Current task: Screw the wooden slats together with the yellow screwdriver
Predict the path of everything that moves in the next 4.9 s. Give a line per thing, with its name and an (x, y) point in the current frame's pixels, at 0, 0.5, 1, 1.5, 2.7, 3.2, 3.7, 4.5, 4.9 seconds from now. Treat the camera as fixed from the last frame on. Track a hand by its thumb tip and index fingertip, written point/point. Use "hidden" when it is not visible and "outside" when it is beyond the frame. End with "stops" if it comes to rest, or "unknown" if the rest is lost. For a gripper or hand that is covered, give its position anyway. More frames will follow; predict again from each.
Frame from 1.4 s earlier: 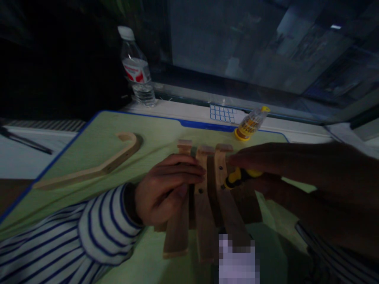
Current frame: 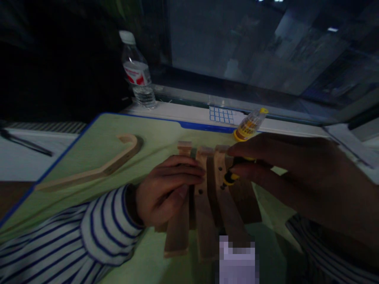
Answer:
yellow and black screwdriver: (239, 168) (240, 175) (243, 175) (244, 169) (241, 173) (242, 171) (238, 167) (244, 173) (242, 171)
right hand: (241, 171)/(226, 158) (257, 187)/(222, 161) (252, 179)/(237, 178) (246, 175)/(247, 169) (250, 182)/(226, 170) (240, 180)/(237, 170) (250, 181)/(224, 151) (251, 180)/(238, 179) (240, 183)/(234, 169)

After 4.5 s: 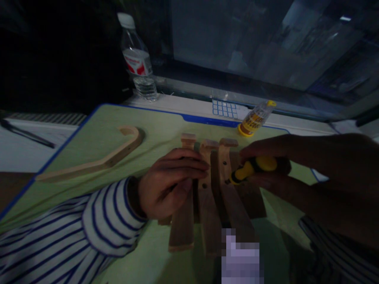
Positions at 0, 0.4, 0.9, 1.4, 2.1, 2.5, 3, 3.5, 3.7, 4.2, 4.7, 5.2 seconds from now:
right hand: (260, 173)/(245, 173) (248, 176)/(242, 162) (270, 175)/(235, 153) (266, 176)/(248, 176) (249, 167)/(244, 159) (266, 176)/(232, 146) (261, 174)/(241, 162) (253, 178)/(252, 170) (252, 172)/(247, 162) (260, 180)/(228, 154) (266, 182)/(229, 157) (255, 178)/(242, 170)

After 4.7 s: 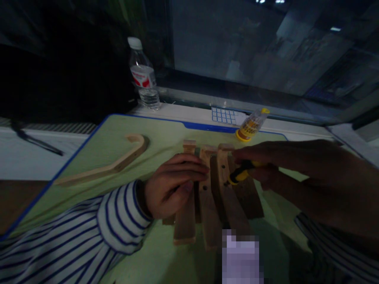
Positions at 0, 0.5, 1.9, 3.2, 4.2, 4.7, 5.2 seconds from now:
yellow and black screwdriver: (245, 168) (248, 168) (248, 167) (243, 167) (248, 160) (248, 153) (248, 159)
left hand: (192, 184)/(212, 182) (193, 183)/(212, 181) (194, 185)/(211, 183) (194, 185)/(213, 182) (234, 187)/(235, 177) unknown
right hand: (257, 181)/(225, 160) (248, 177)/(237, 172) (250, 176)/(242, 168) (259, 174)/(230, 160) (249, 169)/(225, 157) (249, 167)/(218, 162) (242, 171)/(236, 167)

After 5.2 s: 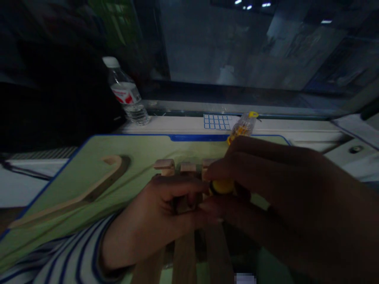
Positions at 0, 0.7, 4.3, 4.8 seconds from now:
yellow and black screwdriver: (221, 187) (217, 197) hidden hidden
right hand: (212, 207)/(204, 202) (227, 203)/(205, 206) unknown

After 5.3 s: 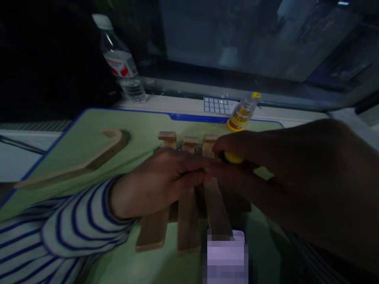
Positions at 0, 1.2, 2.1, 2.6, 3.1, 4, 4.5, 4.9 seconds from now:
yellow and black screwdriver: (232, 157) (283, 172) (253, 180) hidden hidden hidden hidden (270, 197)
curved wooden hook slat: (86, 166) (86, 166) (86, 166) (86, 166) (94, 162) hidden (199, 194) (234, 193)
left hand: (212, 172)/(210, 186) (161, 238)/(181, 221) (155, 234)/(171, 214) (159, 252)/(174, 217) (102, 166)/(101, 170) (177, 266)/(186, 231) (182, 200)/(191, 184) (206, 251)/(226, 186)
right hand: (224, 177)/(214, 164) (287, 181)/(278, 165) (249, 187)/(242, 165) (232, 174)/(223, 157) (236, 171)/(225, 156) unknown

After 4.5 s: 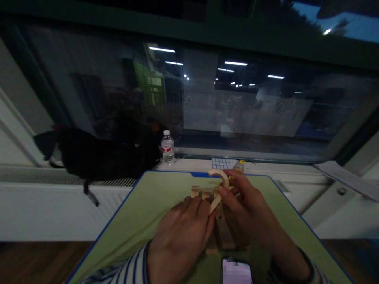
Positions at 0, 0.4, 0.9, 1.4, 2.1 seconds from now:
curved wooden hook slat: (216, 201) (226, 202) (240, 220) (238, 220) (234, 217)
left hand: (209, 213)/(211, 209) (220, 233)/(226, 204) (228, 224)/(236, 213) (237, 254)/(234, 251) (230, 194)/(235, 183)
right hand: (220, 188)/(221, 173) (235, 174)/(230, 169) (233, 188)/(232, 189) (232, 193)/(234, 198) (235, 197)/(231, 185)

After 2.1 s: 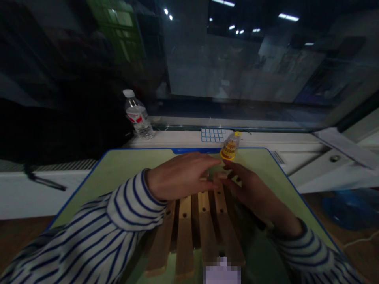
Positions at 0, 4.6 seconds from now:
curved wooden hook slat: (223, 216) (221, 207)
left hand: (219, 184)/(226, 167) (217, 179)/(224, 181)

